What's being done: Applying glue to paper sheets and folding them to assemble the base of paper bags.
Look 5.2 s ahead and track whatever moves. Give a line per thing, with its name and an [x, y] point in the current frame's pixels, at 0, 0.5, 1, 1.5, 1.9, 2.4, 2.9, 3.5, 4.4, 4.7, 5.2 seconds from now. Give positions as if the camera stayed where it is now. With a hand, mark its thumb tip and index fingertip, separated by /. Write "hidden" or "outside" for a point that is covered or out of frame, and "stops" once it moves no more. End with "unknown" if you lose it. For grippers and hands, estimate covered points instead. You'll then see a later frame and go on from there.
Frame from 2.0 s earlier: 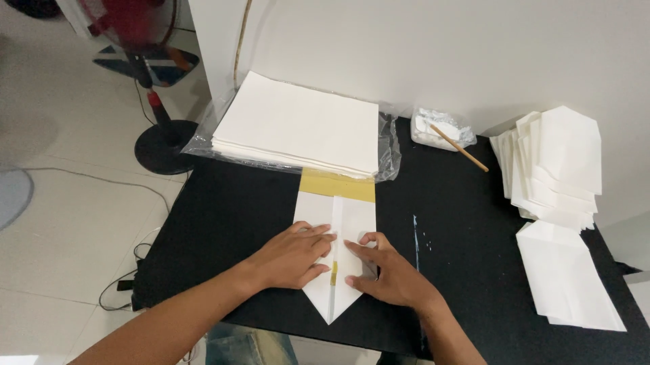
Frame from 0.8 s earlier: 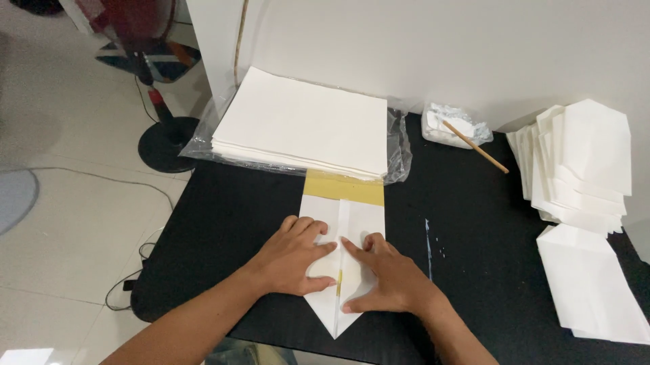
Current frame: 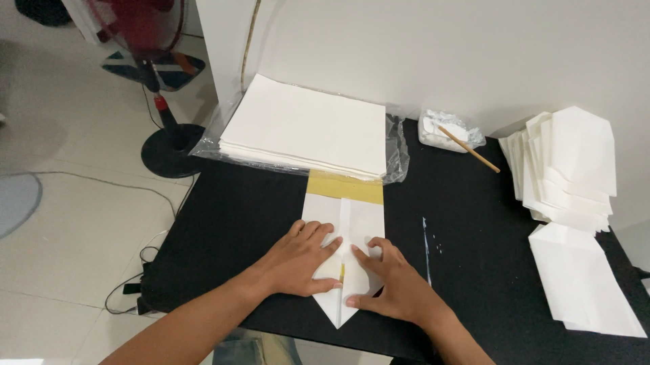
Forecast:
left hand: [338, 286]/[340, 240] [339, 285]/[343, 235] [337, 311]/[342, 233] [329, 304]/[333, 253] [338, 326]/[337, 239] [334, 327]/[340, 235] [335, 328]/[345, 237] [335, 327]/[341, 233] [312, 289]/[316, 256] [322, 298]/[327, 247] [336, 330]/[338, 236]
right hand: [349, 302]/[352, 249] [337, 306]/[349, 240] [343, 320]/[355, 242] [359, 313]/[359, 258] [339, 325]/[350, 239] [338, 324]/[349, 239] [344, 321]/[353, 241] [340, 326]/[345, 233] [371, 287]/[364, 257] [363, 301]/[356, 253] [344, 326]/[350, 234]

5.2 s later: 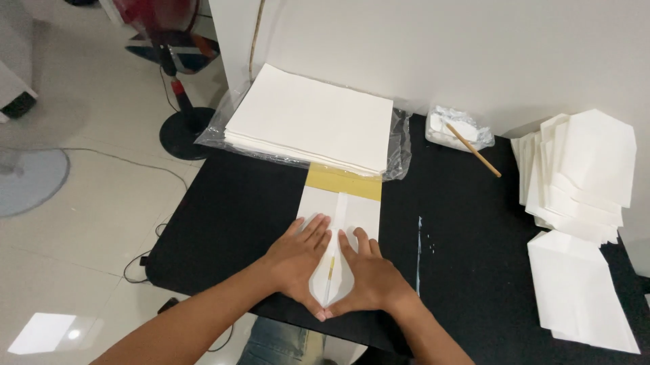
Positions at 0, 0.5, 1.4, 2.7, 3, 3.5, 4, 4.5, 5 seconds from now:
left hand: [321, 321]/[332, 231] [316, 303]/[323, 236] [319, 304]/[309, 240] [317, 242]/[318, 241] [319, 245]/[323, 240] [321, 250]/[322, 253] [312, 269]/[323, 263] [314, 275]/[326, 258] [324, 257]/[332, 242]
right hand: [326, 319]/[342, 230] [354, 294]/[353, 251] [337, 275]/[350, 240] [352, 251]/[351, 248] [348, 254]/[349, 250] [347, 258]/[345, 252] [346, 269]/[344, 265] [348, 282]/[333, 267] [460, 175]/[484, 170]

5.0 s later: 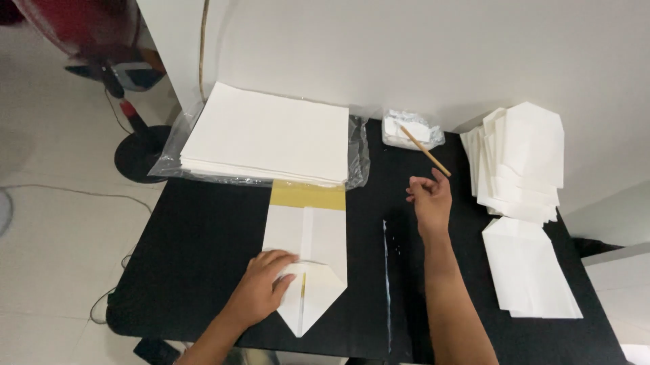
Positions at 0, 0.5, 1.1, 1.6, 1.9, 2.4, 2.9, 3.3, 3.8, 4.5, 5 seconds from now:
wooden glue brush: [425, 149] [455, 143] [434, 152] [387, 180] [350, 194] [334, 201] [338, 200] [343, 203] [353, 190] [354, 187] [408, 259]
left hand: [292, 275]/[299, 258] [292, 269]/[295, 261] [291, 265]/[292, 258] [290, 260]/[289, 258] [287, 261]/[288, 259] [285, 261]/[287, 260] [283, 263]/[287, 261] [283, 261]/[287, 260] [283, 261]/[288, 260] [284, 261]/[288, 260] [278, 270]/[283, 260]
right hand: [413, 178]/[434, 170] [480, 146]/[475, 147] [486, 136]/[465, 146] [414, 141]/[400, 162] [354, 164]/[352, 179] [316, 209]/[324, 204] [318, 219]/[317, 212] [324, 221]/[321, 215] [331, 206]/[330, 201] [336, 204]/[336, 201] [376, 265]/[384, 262]

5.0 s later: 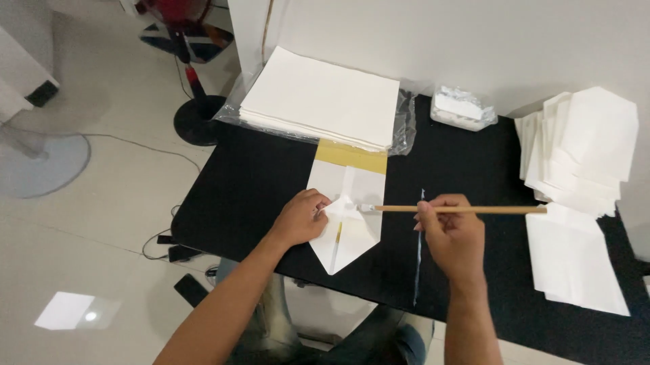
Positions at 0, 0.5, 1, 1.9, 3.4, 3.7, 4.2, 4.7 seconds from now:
wooden glue brush: [452, 209] [414, 227] [432, 234] [448, 240] [416, 231] [438, 239] [431, 235] [434, 230]
left hand: [322, 213]/[327, 207] [325, 223]/[330, 190] [328, 223]/[331, 191] [328, 222]/[332, 193] [328, 223]/[331, 207] stops
right hand: [422, 205]/[429, 204] [395, 221]/[398, 222] [410, 224]/[414, 227] [426, 229]/[430, 231] [394, 220]/[398, 223] [418, 226]/[420, 228] [411, 223]/[413, 227] [413, 216]/[415, 219]

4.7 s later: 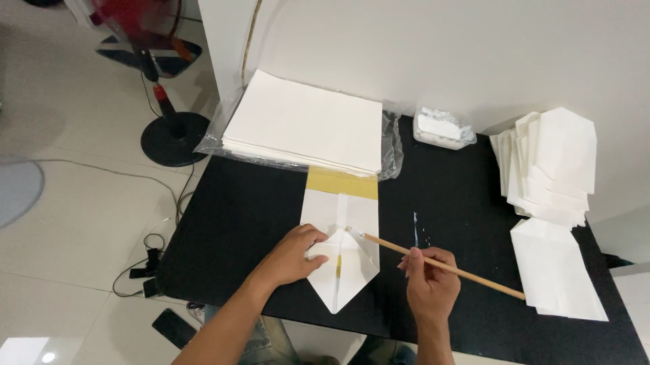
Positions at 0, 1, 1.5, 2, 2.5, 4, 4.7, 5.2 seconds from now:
wooden glue brush: [436, 263] [408, 270] [402, 268] [428, 274] [446, 279] [412, 268] [415, 275] [426, 280]
left hand: [326, 258]/[327, 241] [327, 258]/[318, 214] [326, 259]/[303, 204] [326, 259]/[310, 206] [327, 258]/[316, 210] [326, 258]/[318, 216] [327, 257]/[327, 236] [327, 258]/[327, 239]
right hand: [414, 249]/[416, 252] [389, 264]/[392, 265] [381, 263]/[385, 261] [406, 267]/[410, 266] [426, 268]/[429, 270] [388, 255]/[395, 259] [388, 262]/[396, 262] [398, 270]/[405, 269]

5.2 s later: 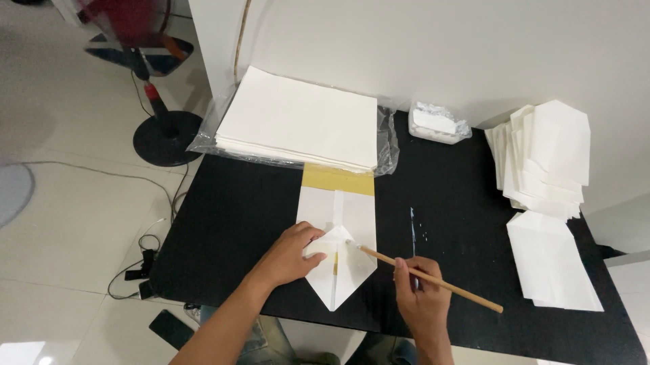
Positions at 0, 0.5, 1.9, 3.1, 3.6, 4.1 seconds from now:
wooden glue brush: [424, 276] [433, 276] [428, 273] [447, 132] [445, 134] [445, 140]
right hand: [395, 266]/[402, 264] [404, 263]/[411, 265] [402, 261]/[408, 263] [436, 130]/[441, 125] [436, 160]/[449, 155] [360, 256]/[358, 232]

